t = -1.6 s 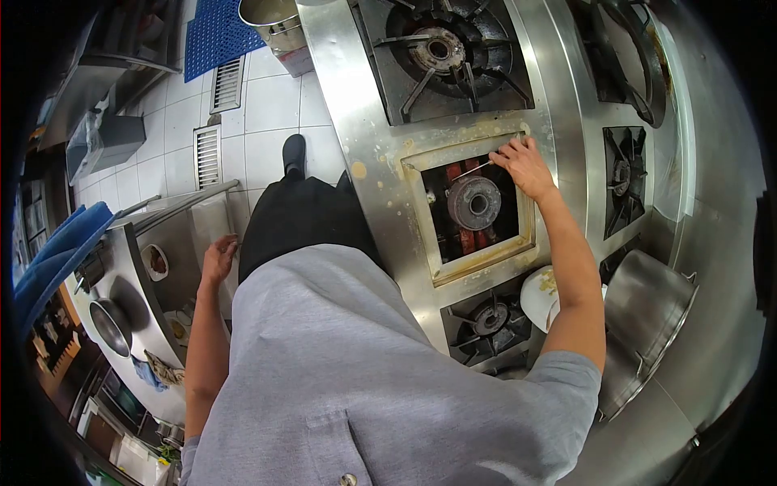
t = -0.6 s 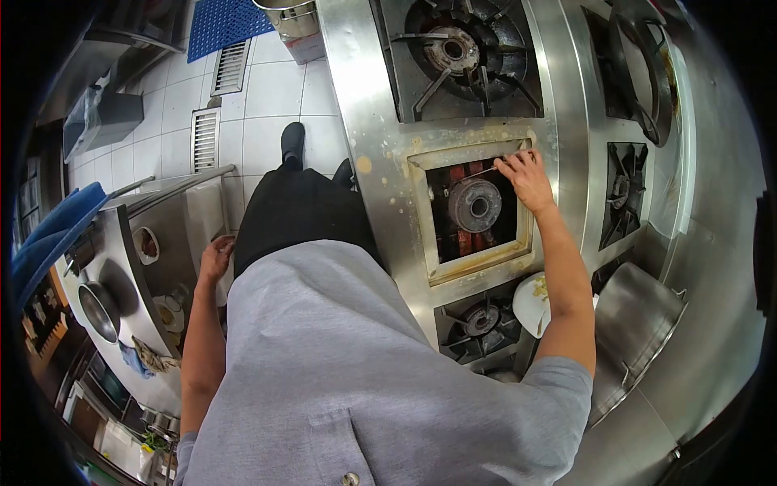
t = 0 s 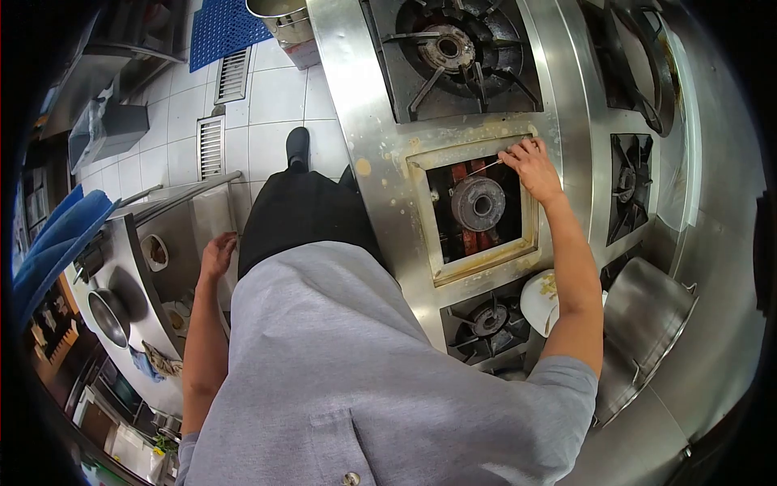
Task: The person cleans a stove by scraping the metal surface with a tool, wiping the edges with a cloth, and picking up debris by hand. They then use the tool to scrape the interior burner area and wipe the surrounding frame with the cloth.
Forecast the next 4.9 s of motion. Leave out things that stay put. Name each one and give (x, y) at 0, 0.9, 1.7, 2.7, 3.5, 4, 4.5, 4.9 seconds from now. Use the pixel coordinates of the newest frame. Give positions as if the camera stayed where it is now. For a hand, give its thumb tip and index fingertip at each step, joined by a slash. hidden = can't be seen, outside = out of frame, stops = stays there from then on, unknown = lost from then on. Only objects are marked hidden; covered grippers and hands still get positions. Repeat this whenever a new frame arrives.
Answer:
thin metal scraper: (486, 168) (485, 166) (488, 168) (449, 223) (442, 201) stops
left hand: (233, 241)/(233, 234) (232, 249)/(232, 243) (237, 248)/(237, 243) (222, 178)/(225, 172) (217, 117)/(221, 116) (203, 134)/(207, 132) (217, 121)/(220, 121) (214, 118)/(219, 118)
right hand: (516, 163)/(504, 153) (515, 172)/(505, 157) (516, 166)/(506, 153) (444, 240)/(446, 238) (429, 208)/(432, 213) (437, 211)/(433, 219) (440, 214)/(439, 217) (435, 212)/(430, 221)

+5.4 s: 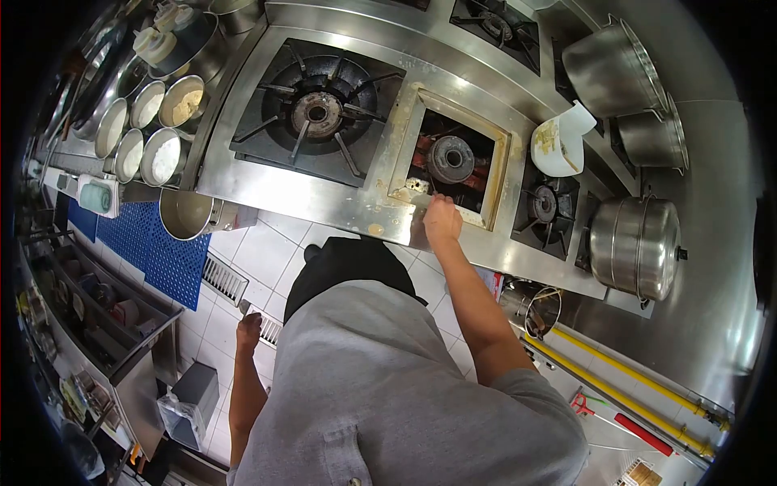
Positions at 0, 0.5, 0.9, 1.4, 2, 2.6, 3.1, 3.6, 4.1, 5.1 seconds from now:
thin metal scraper: (433, 190) (433, 192) (431, 185) (429, 179) (429, 188) (429, 171) (427, 159) (425, 161) (465, 124) (459, 124)
left hand: (258, 318)/(259, 314) (258, 320)/(259, 317) (254, 318)/(256, 316) (256, 324)/(258, 322) (262, 320)/(263, 317) (273, 318)/(275, 316) (267, 325)/(268, 322) (265, 332)/(268, 332) (269, 324)/(268, 320) (308, 328)/(305, 326)
right hand: (433, 198)/(436, 202) (431, 197)/(433, 202) (420, 195)/(423, 195) (426, 192)/(426, 185) (441, 202)/(438, 192) (421, 192)/(434, 176) (397, 162)/(423, 163) (410, 171)/(416, 168) (494, 124)/(484, 118) (486, 125)/(471, 117)

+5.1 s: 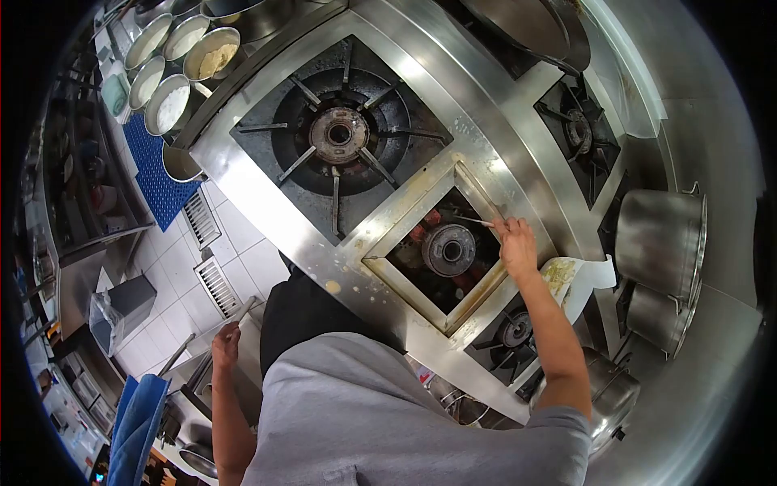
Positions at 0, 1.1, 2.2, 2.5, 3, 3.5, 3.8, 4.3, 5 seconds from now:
thin metal scraper: (478, 221) (495, 248) (455, 304) (459, 310) (455, 313) (453, 310) (443, 309) (451, 333) hidden
left hand: (237, 331)/(236, 325) (236, 333)/(235, 329) (250, 308)/(251, 303) (240, 288)/(241, 282) (241, 302)/(243, 298) (225, 303)/(227, 297) (213, 294)/(216, 289) (222, 296)/(225, 293) unknown
right hand: (505, 237)/(495, 221) (507, 257)/(504, 250) (450, 328)/(457, 315) (453, 333)/(457, 318) (450, 334)/(454, 322) (445, 326)/(448, 322) (439, 328)/(443, 326) (455, 349)/(458, 342) unknown

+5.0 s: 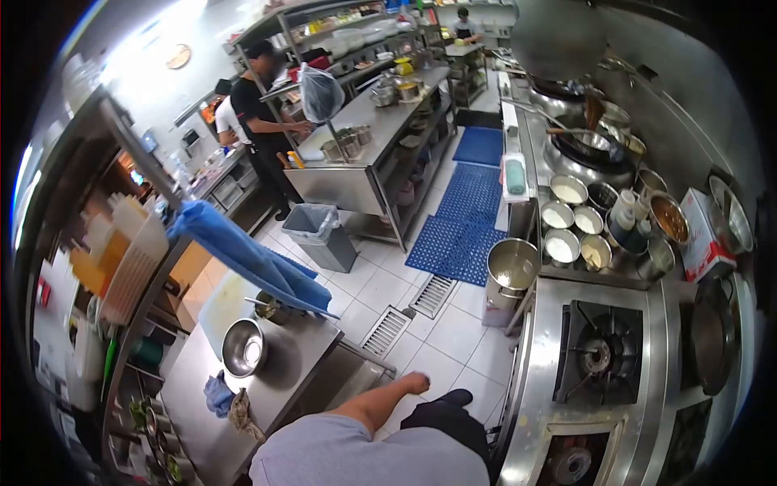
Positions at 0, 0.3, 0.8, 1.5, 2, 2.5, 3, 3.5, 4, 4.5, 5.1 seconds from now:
thin metal scraper: hidden hidden hidden outside (546, 441) (552, 426) (553, 432) (550, 427) (554, 425) (573, 427) (620, 424)

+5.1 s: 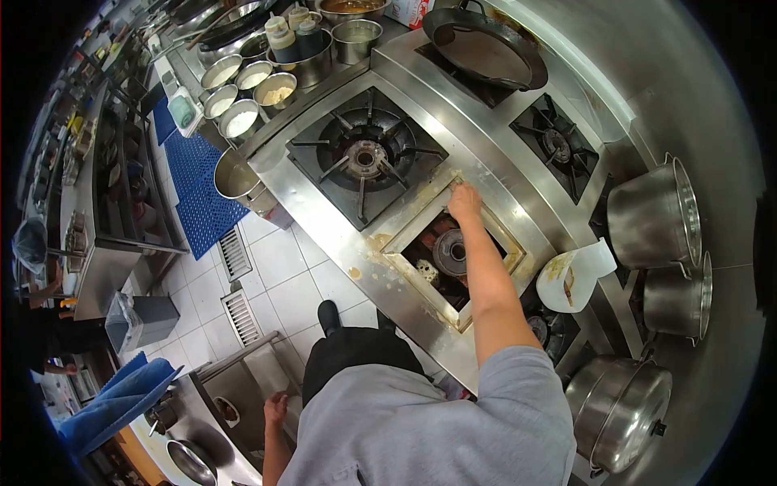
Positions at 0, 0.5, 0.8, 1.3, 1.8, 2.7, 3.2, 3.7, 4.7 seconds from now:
thin metal scraper: (456, 183) (497, 229) (458, 186) (490, 218) (468, 195) (511, 251) hidden hidden (502, 273)
left hand: (285, 396)/(285, 392) (286, 382)/(287, 380) (294, 399)/(294, 397) (292, 393)/(291, 390) (299, 402)/(298, 399) (289, 379)/(288, 376) (278, 375)/(279, 373) (288, 387)/(287, 384) (287, 376)/(287, 374)
right hand: (456, 194)/(453, 185) (501, 235)/(499, 229) (465, 193)/(462, 184) (498, 227)/(494, 218) (473, 198)/(471, 192) (511, 260)/(514, 259) (481, 298)/(484, 299) (512, 258)/(514, 257) (505, 283)/(509, 280)

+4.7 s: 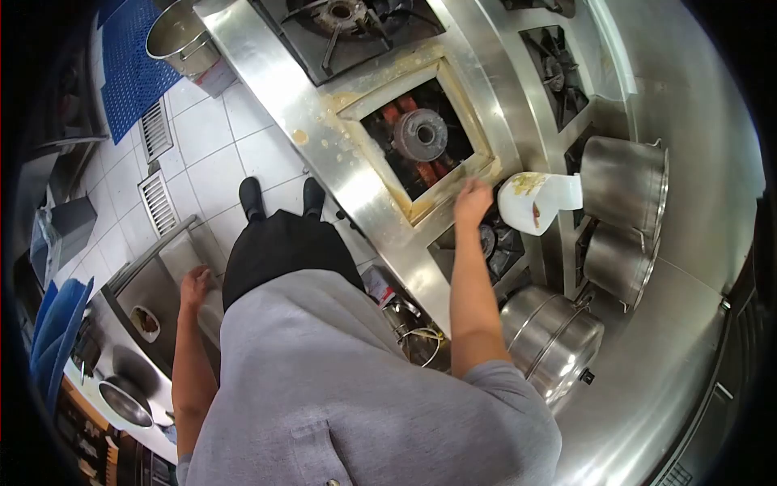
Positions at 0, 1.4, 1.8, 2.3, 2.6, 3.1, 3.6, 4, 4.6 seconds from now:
thin metal scraper: (469, 171) (365, 129) (408, 194) (383, 161) (409, 199) (397, 184) (363, 120) (387, 173) (396, 186)
left hand: (206, 272)/(206, 268) (194, 268)/(193, 262) (192, 272)/(190, 267) (212, 222)/(208, 218) (237, 200)/(235, 191) (216, 238)/(213, 233) (233, 237)/(228, 229) (212, 226)/(209, 219) (209, 242)/(205, 236)
right hand: (470, 182)/(474, 180) (368, 153)/(367, 146) (404, 210)/(404, 207) (381, 185)/(384, 184) (412, 220)/(412, 216) (398, 201)/(401, 200) (354, 149)/(361, 139) (381, 191)/(383, 183) (392, 205)/(394, 194)

